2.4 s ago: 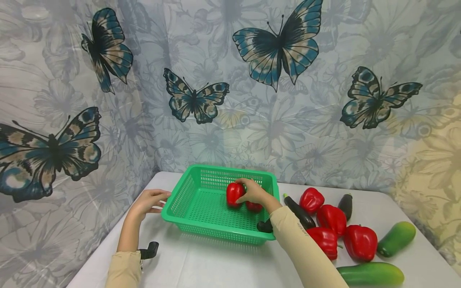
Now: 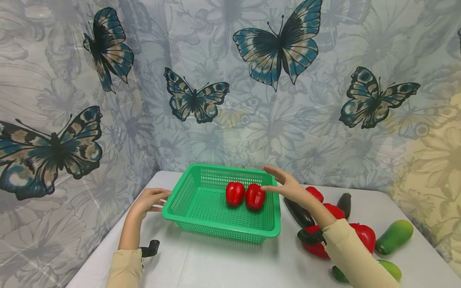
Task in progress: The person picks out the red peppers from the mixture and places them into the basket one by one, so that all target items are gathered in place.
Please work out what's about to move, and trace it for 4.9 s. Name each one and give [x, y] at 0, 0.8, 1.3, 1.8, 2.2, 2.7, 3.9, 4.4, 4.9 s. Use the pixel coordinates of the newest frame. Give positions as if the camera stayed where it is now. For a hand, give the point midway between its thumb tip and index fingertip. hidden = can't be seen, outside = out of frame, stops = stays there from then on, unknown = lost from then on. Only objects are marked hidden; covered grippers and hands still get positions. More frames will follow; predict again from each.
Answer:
red bell pepper: [362, 238] [362, 238] [362, 238] [362, 238] [362, 238] [359, 240] [361, 233] [356, 221] [338, 214]
right hand: [270, 177] [312, 194] [339, 206] [358, 219] [366, 226] [369, 236] [372, 228] [367, 214] [351, 208]

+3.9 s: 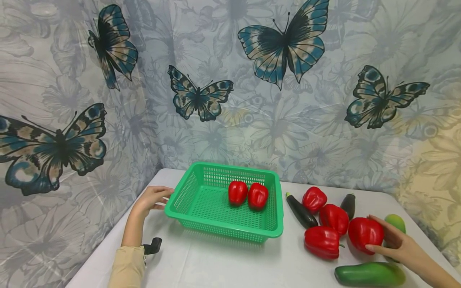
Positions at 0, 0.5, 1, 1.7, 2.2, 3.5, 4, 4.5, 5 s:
red bell pepper: [366, 235] [361, 223] [342, 216] [320, 203] [304, 195] [271, 191] [262, 196] [260, 200] [258, 204]
right hand: [376, 230] [372, 216] [355, 209] [332, 197] [315, 190] [279, 187] [271, 191] [267, 196] [263, 204]

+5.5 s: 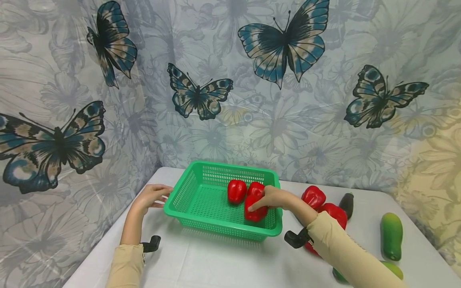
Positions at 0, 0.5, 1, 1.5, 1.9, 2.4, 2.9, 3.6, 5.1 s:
right hand: [258, 206] [256, 211] [257, 213] [258, 217] [259, 219] [259, 218] [261, 218] [260, 213] [277, 198]

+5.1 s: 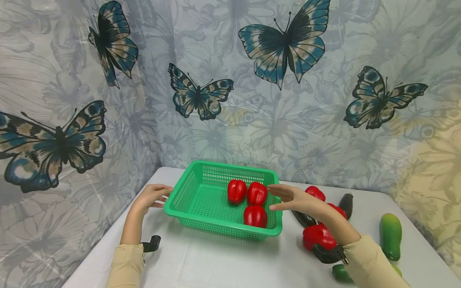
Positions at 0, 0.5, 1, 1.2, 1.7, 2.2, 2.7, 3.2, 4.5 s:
red bell pepper: [333, 215] [333, 215] [333, 215] [333, 215] [333, 215] [333, 215] [333, 216] [333, 216] [336, 205]
right hand: [277, 198] [298, 199] [318, 201] [325, 203] [341, 207] [344, 211] unknown

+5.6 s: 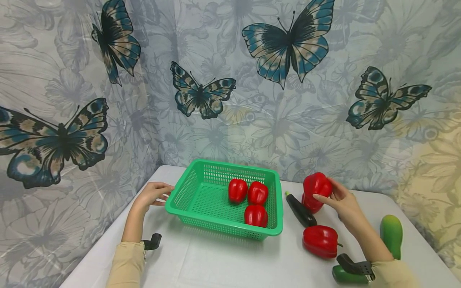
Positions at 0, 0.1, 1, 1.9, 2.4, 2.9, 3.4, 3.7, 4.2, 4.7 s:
red bell pepper: [318, 187] [315, 186] [286, 178] [265, 172] [256, 170] [247, 170] [238, 169] [234, 169] [228, 172] [225, 175]
right hand: [330, 185] [327, 184] [298, 176] [276, 170] [266, 169] [256, 167] [246, 166] [241, 167] [235, 169] [232, 171]

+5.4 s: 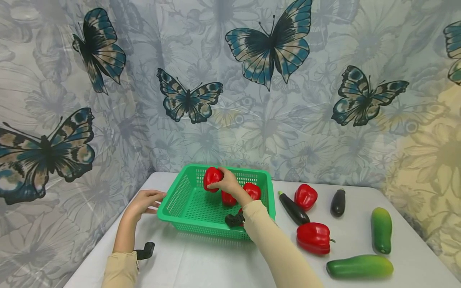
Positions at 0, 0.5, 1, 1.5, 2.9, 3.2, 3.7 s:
red bell pepper: [213, 179] [213, 183] [214, 185] [213, 188] stops
right hand: [219, 177] [218, 180] [218, 182] [218, 186] [218, 191] stops

